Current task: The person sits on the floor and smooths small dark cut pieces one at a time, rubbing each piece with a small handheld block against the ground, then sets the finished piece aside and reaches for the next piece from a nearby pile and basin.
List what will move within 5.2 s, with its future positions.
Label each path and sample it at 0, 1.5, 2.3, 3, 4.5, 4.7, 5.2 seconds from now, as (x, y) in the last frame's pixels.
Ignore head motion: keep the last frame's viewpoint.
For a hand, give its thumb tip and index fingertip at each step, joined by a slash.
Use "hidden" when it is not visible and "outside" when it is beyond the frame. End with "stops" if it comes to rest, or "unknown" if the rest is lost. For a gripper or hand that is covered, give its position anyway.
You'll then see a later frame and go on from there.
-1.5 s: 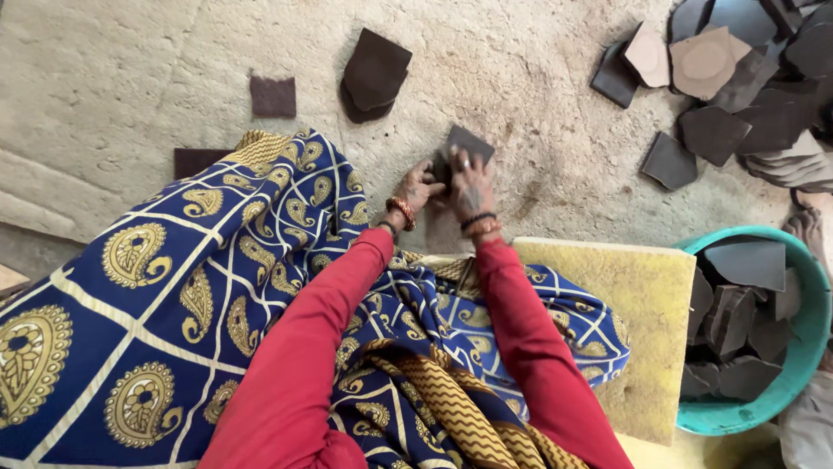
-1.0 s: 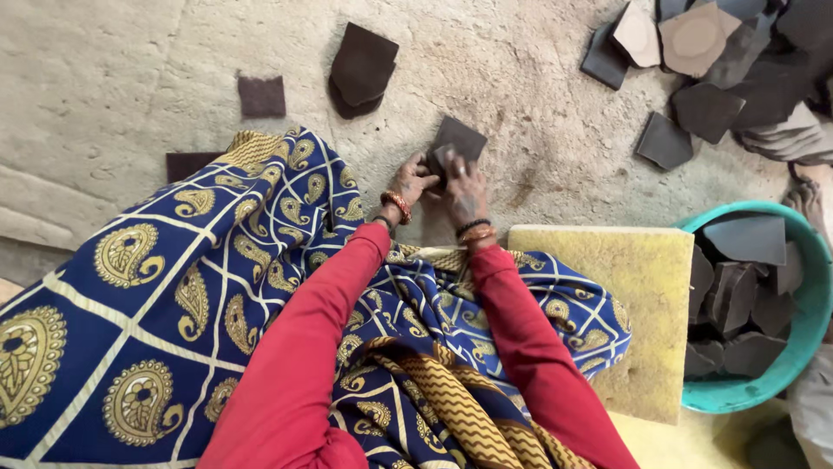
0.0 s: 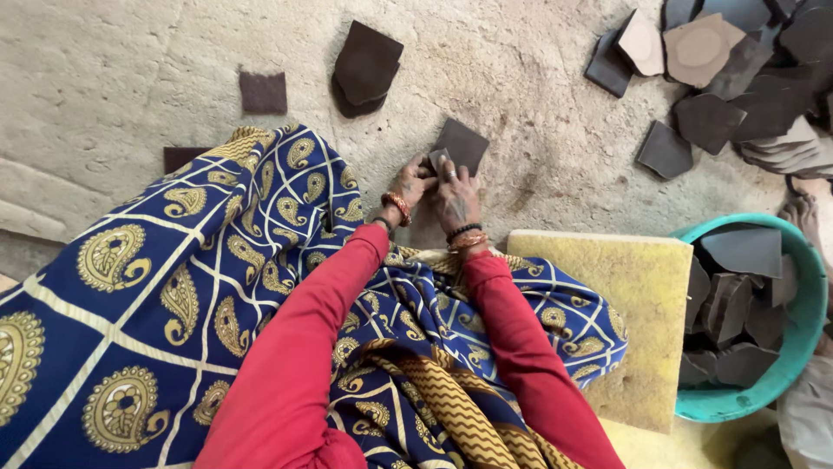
dark pointed flat tile: (458, 149) (458, 149) (454, 170) (446, 174) (441, 149) stops
small grey sanding block: (440, 162) (440, 160) (505, 162) (499, 151) (443, 155) (449, 148) (442, 162)
left hand: (443, 174)/(439, 154) (447, 173)/(443, 157) (448, 154)/(441, 122) (449, 177)/(427, 132) (433, 161)/(426, 149) (434, 167)/(429, 155) (436, 158)/(429, 154)
right hand: (440, 189)/(445, 151) (435, 192)/(443, 148) (506, 156)/(513, 153) (498, 138)/(506, 146) (441, 182)/(447, 148) (459, 169)/(455, 133) (449, 188)/(449, 155)

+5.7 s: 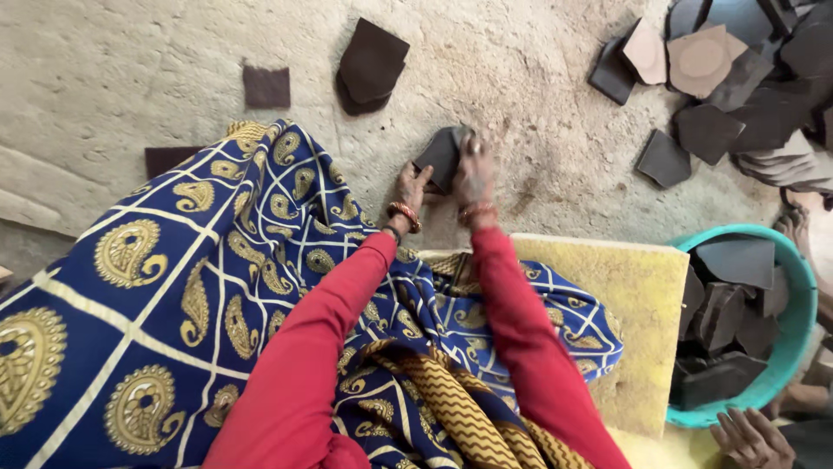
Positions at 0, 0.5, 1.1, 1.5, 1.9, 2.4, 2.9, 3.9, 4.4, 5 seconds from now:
small grey sanding block: (462, 141) (467, 128) (471, 127) (470, 156) (470, 161) (470, 138) (469, 125) (452, 158) (474, 149) (468, 132)
right hand: (467, 158)/(464, 118) (470, 142)/(469, 112) (471, 143)/(468, 120) (470, 172)/(471, 142) (472, 177)/(470, 147) (473, 157)/(472, 128) (464, 144)/(464, 109) (451, 179)/(454, 150) (476, 177)/(483, 138) (468, 154)/(465, 117)

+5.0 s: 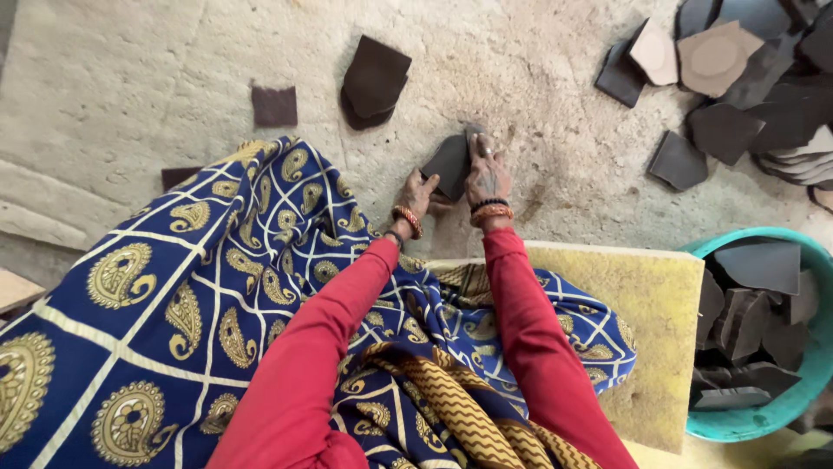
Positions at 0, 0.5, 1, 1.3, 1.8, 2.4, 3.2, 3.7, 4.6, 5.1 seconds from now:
small grey sanding block: (475, 138) (476, 173) (481, 173) (477, 147) (477, 166) (480, 165) (424, 156) (420, 152) (433, 147) (456, 150)
left hand: (443, 168)/(429, 170) (441, 167)/(432, 161) (441, 165)/(434, 158) (439, 168)/(437, 163) (439, 163)/(433, 157) (443, 154)/(438, 139) (429, 158)/(427, 147) (429, 156)/(428, 172) (373, 213)/(372, 208) (378, 228)/(379, 224)
right hand: (475, 160)/(472, 124) (479, 202)/(475, 171) (486, 200)/(479, 168) (484, 172)/(477, 140) (476, 185)/(476, 151) (487, 194)/(481, 166) (421, 193)/(434, 152) (428, 171)/(426, 146) (448, 172)/(440, 137) (467, 160)/(457, 136)

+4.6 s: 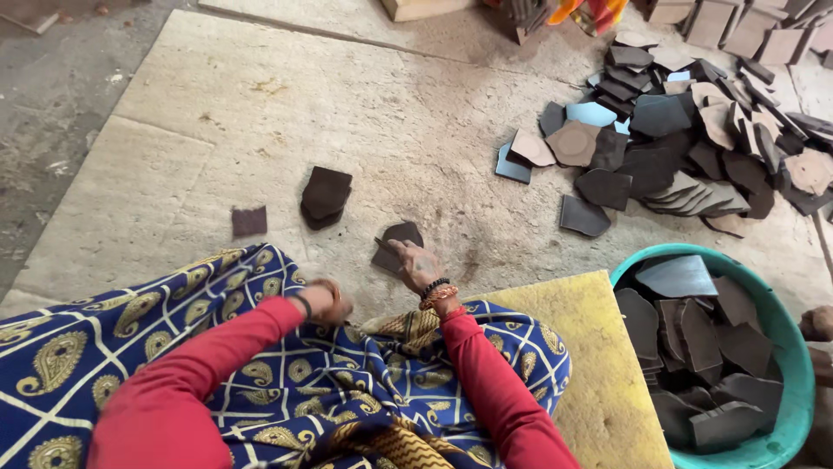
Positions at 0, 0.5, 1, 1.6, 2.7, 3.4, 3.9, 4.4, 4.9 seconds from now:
small grey sanding block: (387, 246) (407, 247) (408, 249) (406, 253) (415, 260) (402, 261) (466, 242) (426, 256) (423, 264)
left hand: (345, 316)/(345, 313) (353, 331)/(354, 328) (349, 343)/(353, 339) (366, 362)/(376, 358) (390, 367)/(388, 363) (401, 355)/(401, 343) (387, 264)/(377, 257) (398, 270)/(396, 272) (402, 261)/(382, 258)
right hand: (403, 265)/(390, 238) (417, 253)/(406, 236) (414, 252)/(405, 234) (415, 261)/(405, 246) (422, 262)/(411, 248) (408, 268)/(396, 247) (471, 250)/(468, 233) (424, 277)/(422, 252) (424, 287)/(419, 261)

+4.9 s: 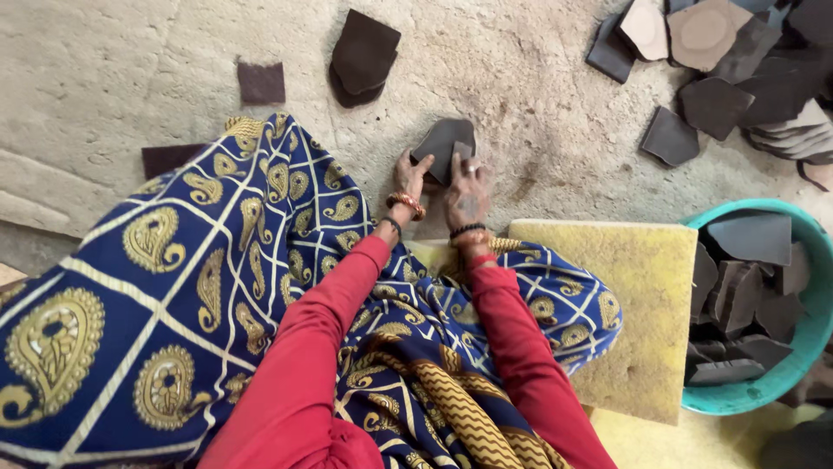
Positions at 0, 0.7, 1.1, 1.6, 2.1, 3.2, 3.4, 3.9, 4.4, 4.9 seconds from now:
small grey sanding block: (462, 155) (444, 145) (464, 125) (468, 129) (470, 147) (471, 156) (471, 125) (470, 133) (470, 136) (444, 141)
right hand: (458, 182)/(458, 151) (444, 168)/(437, 131) (466, 146)/(460, 109) (466, 151)/(460, 112) (468, 174)/(463, 135) (470, 172)/(464, 142) (473, 147)/(464, 112) (473, 153)/(461, 119) (473, 158)/(462, 116) (455, 169)/(437, 128)

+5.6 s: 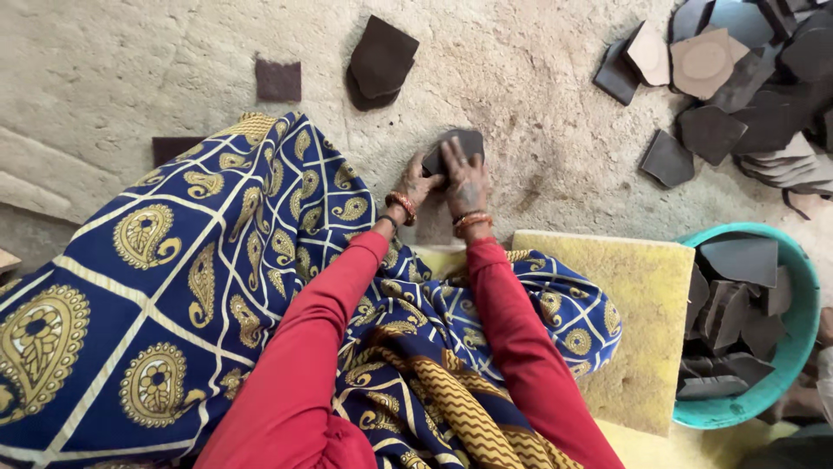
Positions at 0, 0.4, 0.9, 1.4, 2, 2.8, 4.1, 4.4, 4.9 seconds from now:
small grey sanding block: (450, 147) (456, 138) (474, 132) (450, 141) (446, 151) (476, 139) (475, 148) (447, 158) (466, 153)
left hand: (452, 170)/(424, 134) (453, 169)/(432, 142) (448, 174)/(427, 145) (449, 172)/(431, 142) (449, 168)/(431, 140) (451, 171)/(423, 135) (448, 180)/(439, 153) (444, 176)/(434, 152) (448, 175)/(434, 144)
right hand: (458, 168)/(440, 130) (441, 164)/(448, 121) (475, 156)/(469, 115) (454, 169)/(445, 128) (447, 174)/(440, 131) (473, 167)/(467, 121) (471, 171)/(471, 129) (445, 185)/(439, 146) (458, 175)/(458, 137)

